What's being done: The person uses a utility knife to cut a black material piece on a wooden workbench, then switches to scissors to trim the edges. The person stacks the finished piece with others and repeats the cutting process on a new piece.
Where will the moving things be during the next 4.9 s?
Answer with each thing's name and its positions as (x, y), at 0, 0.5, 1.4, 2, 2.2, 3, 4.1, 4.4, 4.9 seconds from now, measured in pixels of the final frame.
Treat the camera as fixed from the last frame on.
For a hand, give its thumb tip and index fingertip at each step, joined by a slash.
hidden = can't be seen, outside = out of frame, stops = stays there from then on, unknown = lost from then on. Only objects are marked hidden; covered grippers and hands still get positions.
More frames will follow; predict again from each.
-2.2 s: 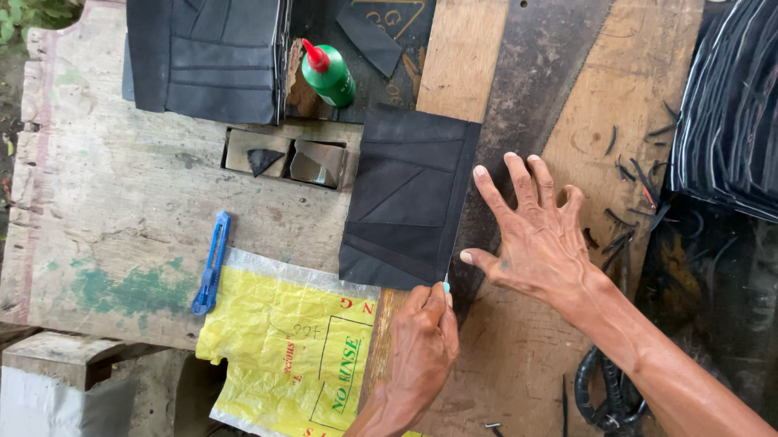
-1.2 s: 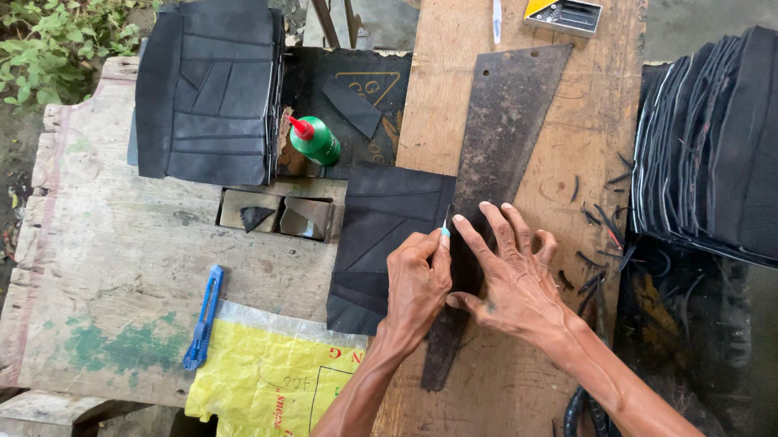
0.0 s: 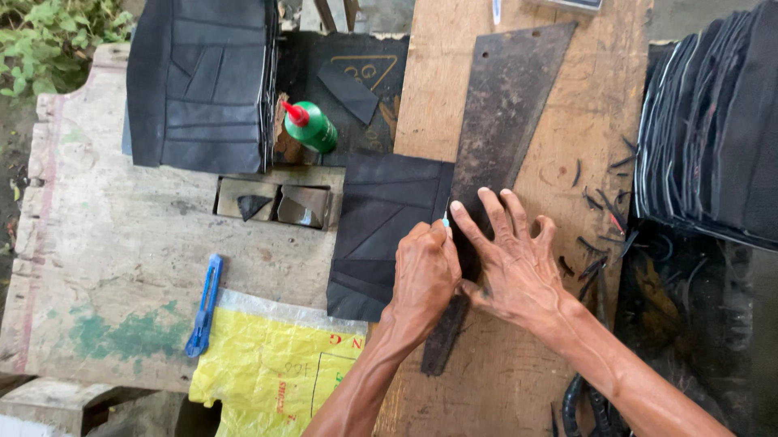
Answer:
black stitched leather panel: (389, 235) (389, 235) (389, 235) (389, 235) (389, 235) (389, 235) (390, 246) (473, 236) (454, 287)
light blue utility knife: (445, 223) (442, 260) (430, 316) (440, 223) (442, 220) (448, 225) (366, 337) (347, 328) (360, 307)
left hand: (447, 237)/(445, 242) (447, 271)/(446, 270) (433, 331)/(431, 324) (443, 225)/(445, 218) (446, 227)/(447, 221) (449, 235)/(448, 238) (367, 350)/(373, 334) (348, 336)/(355, 321) (384, 298)/(369, 276)
right hand: (463, 288)/(452, 206) (464, 280)/(461, 195) (454, 287)/(457, 204) (456, 287)/(454, 200) (456, 290)/(455, 200) (467, 289)/(458, 204) (442, 208)/(455, 154) (541, 284)/(543, 274) (490, 252)/(523, 182)

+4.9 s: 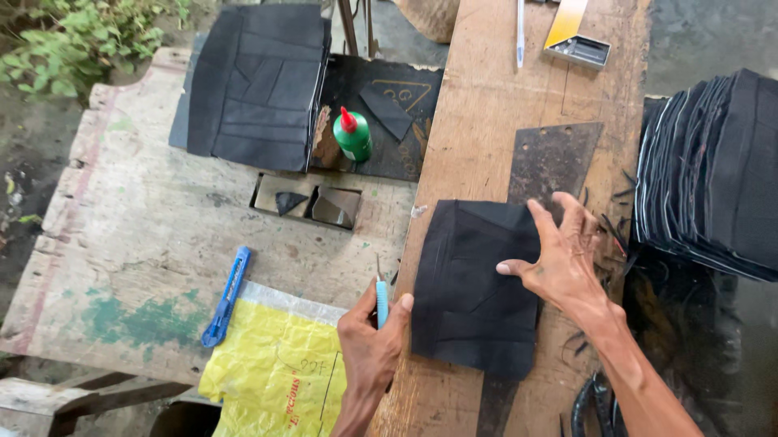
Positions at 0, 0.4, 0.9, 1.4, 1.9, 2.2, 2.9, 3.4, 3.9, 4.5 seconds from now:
black stitched leather panel: (477, 286) (487, 289) (486, 295) (493, 292) stops
light blue utility knife: (382, 302) (408, 238) (408, 242) (441, 263) (443, 264) (443, 265) (445, 265) (445, 263) stops
left hand: (406, 294)/(391, 274) (430, 238)/(425, 222) (426, 240)/(419, 242) (442, 272)/(446, 261) (446, 272)/(449, 265) (446, 272)/(450, 266) (447, 273)/(450, 265) (448, 269)/(450, 265) stops
right hand: (504, 263)/(540, 199) (525, 239)/(542, 206) (517, 244)/(525, 214) (518, 245)/(516, 221) stops

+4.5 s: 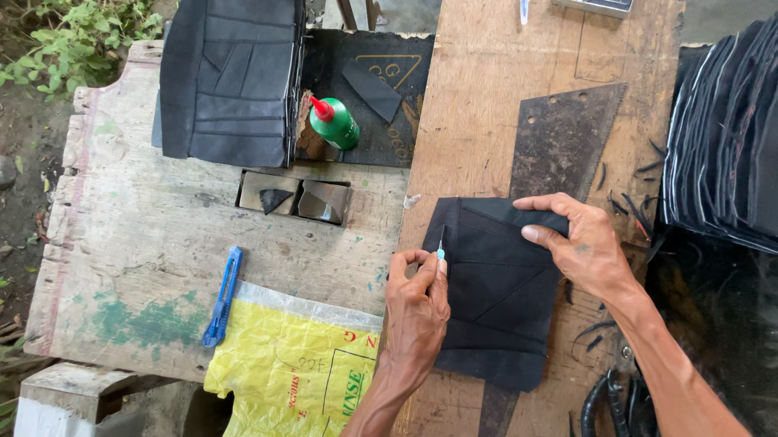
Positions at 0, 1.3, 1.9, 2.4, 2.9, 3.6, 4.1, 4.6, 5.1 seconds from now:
left hand: (444, 264)/(443, 257) (439, 280)/(439, 268) (440, 269)/(440, 257) (442, 268)/(441, 256) (442, 266)/(440, 254) (444, 265)/(443, 257) (441, 272)/(441, 259) (440, 266)/(441, 256) (442, 265)/(443, 255)
right hand: (521, 233)/(517, 205) (465, 236)/(452, 222) (454, 241)/(451, 219) stops

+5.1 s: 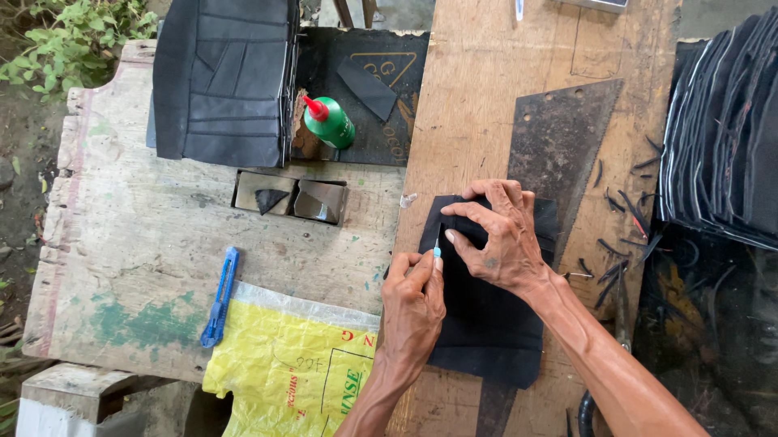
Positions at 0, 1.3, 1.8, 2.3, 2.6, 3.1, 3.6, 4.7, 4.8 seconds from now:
light blue utility knife: (436, 254) (437, 251) (436, 253) (403, 264) (409, 237) (396, 244) (440, 260) stops
left hand: (438, 262)/(440, 252) (438, 261)/(438, 254) (438, 264)/(438, 262) (427, 261)/(411, 247) (442, 243)/(413, 199) (414, 240)/(396, 214) (442, 267)/(446, 256) stops
right hand: (451, 239)/(448, 215) (455, 237)/(447, 215) (458, 234)/(448, 214) (468, 227)/(467, 195) (480, 216)/(479, 196) (485, 222)/(479, 205) (534, 280)/(556, 240) (535, 280)/(542, 240) (535, 279)/(541, 238)

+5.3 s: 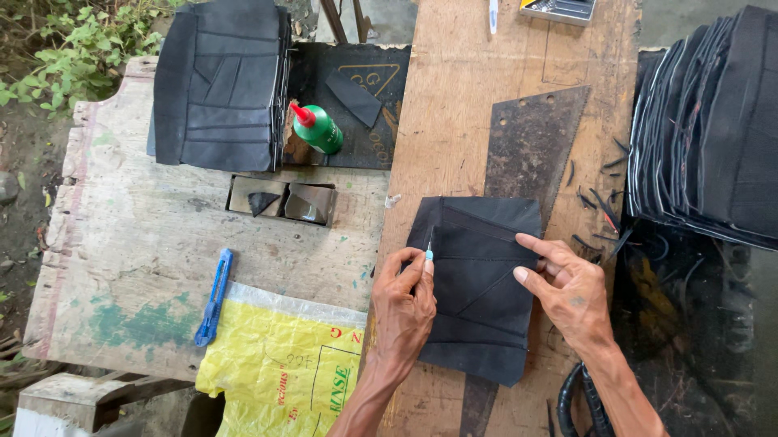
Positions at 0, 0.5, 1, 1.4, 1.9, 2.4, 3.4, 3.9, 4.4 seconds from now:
right hand: (516, 274)/(520, 236) (517, 274)/(522, 236) (519, 273)/(521, 236) (519, 273)/(522, 237) (519, 272)/(520, 236) (528, 263)/(524, 229) (457, 225)/(444, 212) stops

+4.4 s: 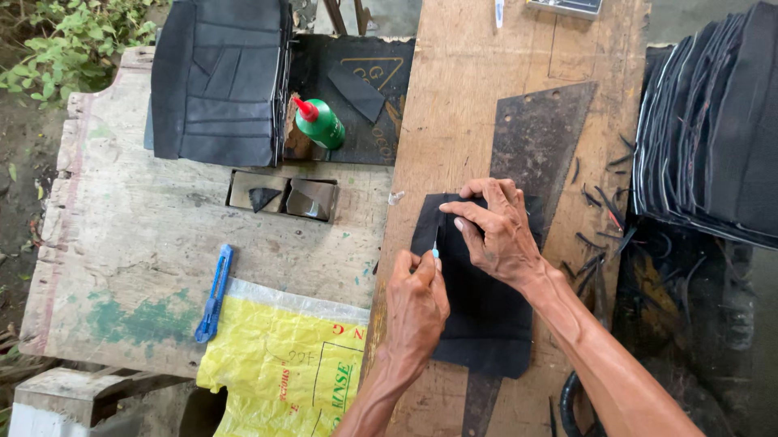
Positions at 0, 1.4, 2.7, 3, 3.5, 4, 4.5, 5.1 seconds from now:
light blue utility knife: (435, 254) (438, 249) (421, 284) (341, 299) (288, 347) stops
left hand: (437, 266)/(437, 260) (437, 261)/(437, 250) (427, 277)/(427, 281) (350, 295)/(340, 279) (436, 233)/(422, 234) (439, 226)/(432, 194) (436, 227)/(430, 198) (425, 222)/(432, 205)
right hand: (460, 222)/(446, 209) (461, 224)/(450, 210) (461, 221)/(448, 208) (493, 243)/(481, 231) (469, 277)/(464, 258) (469, 276)/(463, 258) (468, 274)/(465, 253) (449, 242)/(449, 234)

